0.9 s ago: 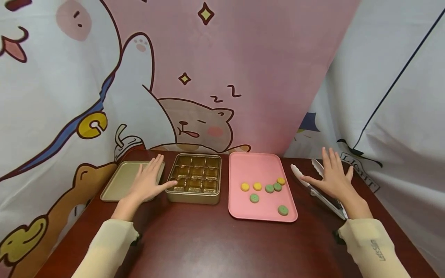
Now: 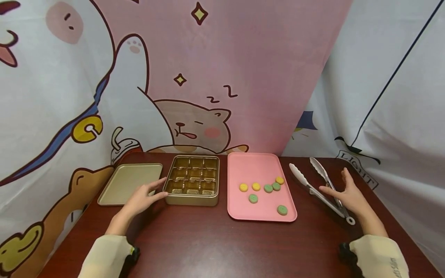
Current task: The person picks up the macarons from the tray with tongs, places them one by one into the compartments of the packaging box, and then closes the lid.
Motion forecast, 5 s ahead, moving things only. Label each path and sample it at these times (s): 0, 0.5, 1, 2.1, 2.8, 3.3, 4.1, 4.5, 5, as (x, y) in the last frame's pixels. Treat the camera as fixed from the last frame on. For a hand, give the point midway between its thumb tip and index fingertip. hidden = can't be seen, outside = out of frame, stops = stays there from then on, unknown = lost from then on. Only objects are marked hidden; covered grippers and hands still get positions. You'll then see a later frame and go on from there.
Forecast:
metal tongs with white tips: (321, 190) (321, 190) (322, 189) (318, 184) (313, 182) (308, 182) (296, 182) (289, 185) (279, 191)
right hand: (340, 177) (339, 193) (335, 198) (332, 191) (328, 190) (324, 190) (315, 191) (309, 193) (298, 198)

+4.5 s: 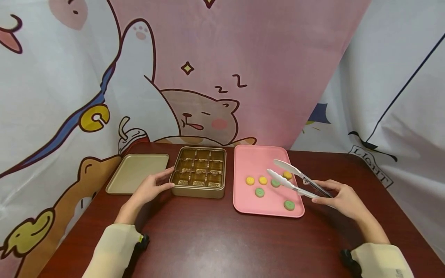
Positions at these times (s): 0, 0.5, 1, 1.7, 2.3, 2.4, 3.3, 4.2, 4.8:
metal tongs with white tips: (298, 182) (288, 188) (279, 188) (275, 188) (273, 192) (271, 194) (270, 190) (261, 183) (253, 182)
yellow macaron: (250, 181) (250, 181) (250, 181) (250, 181) (245, 185) (244, 187) (242, 182) (232, 176) (224, 176)
right hand: (318, 190) (307, 195) (298, 195) (296, 194) (291, 198) (290, 199) (291, 194) (282, 189) (272, 188)

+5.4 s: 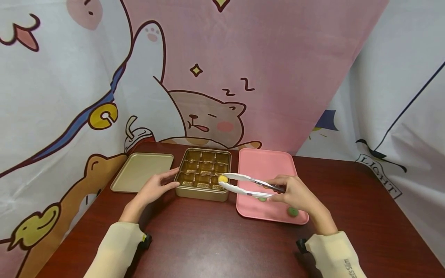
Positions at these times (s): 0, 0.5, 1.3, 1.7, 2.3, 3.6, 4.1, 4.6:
metal tongs with white tips: (253, 186) (252, 185) (276, 184) (289, 195) (295, 208) (292, 205) (288, 199) (281, 190)
yellow macaron: (222, 180) (223, 180) (217, 188) stops
green macaron: (262, 198) (262, 198) (262, 198) (262, 198) (262, 198) (259, 193) (256, 187) (249, 179)
right hand: (271, 192) (270, 192) (295, 192) (309, 203) (315, 215) (311, 212) (308, 206) (302, 197)

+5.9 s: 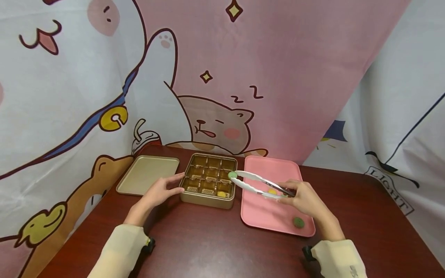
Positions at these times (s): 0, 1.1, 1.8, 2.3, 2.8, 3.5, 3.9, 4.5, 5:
metal tongs with white tips: (264, 186) (264, 183) (282, 186) (293, 191) (302, 202) (303, 205) (301, 204) (299, 205) (303, 209)
green macaron: (232, 175) (225, 181) stops
right hand: (282, 194) (281, 191) (300, 195) (312, 201) (320, 212) (321, 214) (319, 212) (317, 212) (322, 217)

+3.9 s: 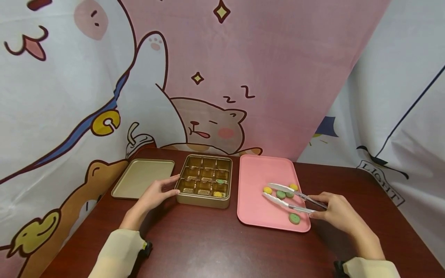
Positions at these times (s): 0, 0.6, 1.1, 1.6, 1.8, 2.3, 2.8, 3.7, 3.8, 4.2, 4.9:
metal tongs with white tips: (296, 200) (293, 201) (298, 205) (293, 204) (296, 206) (295, 206) (290, 208) (289, 207) (290, 207) (288, 203) (285, 196)
yellow macaron: (268, 190) (268, 194) (269, 193) (266, 195) (266, 196) (266, 194) (260, 197) (258, 194) (258, 194) (256, 190) (253, 184)
right hand: (314, 207) (311, 207) (316, 212) (312, 211) (315, 213) (314, 213) (309, 214) (309, 214) (309, 213) (308, 210) (304, 203)

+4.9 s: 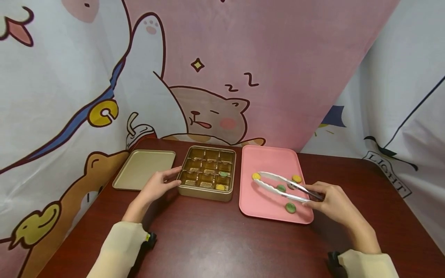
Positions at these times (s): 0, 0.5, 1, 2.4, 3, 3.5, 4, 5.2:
metal tongs with white tips: (289, 189) (286, 184) (278, 179) (261, 168) (258, 166) (269, 169) (284, 172) (310, 196)
yellow macaron: (256, 177) (254, 172) (248, 167) (232, 157) (223, 162) stops
right hand: (308, 197) (306, 192) (299, 187) (279, 175) (276, 173) (287, 177) (305, 182) (328, 206)

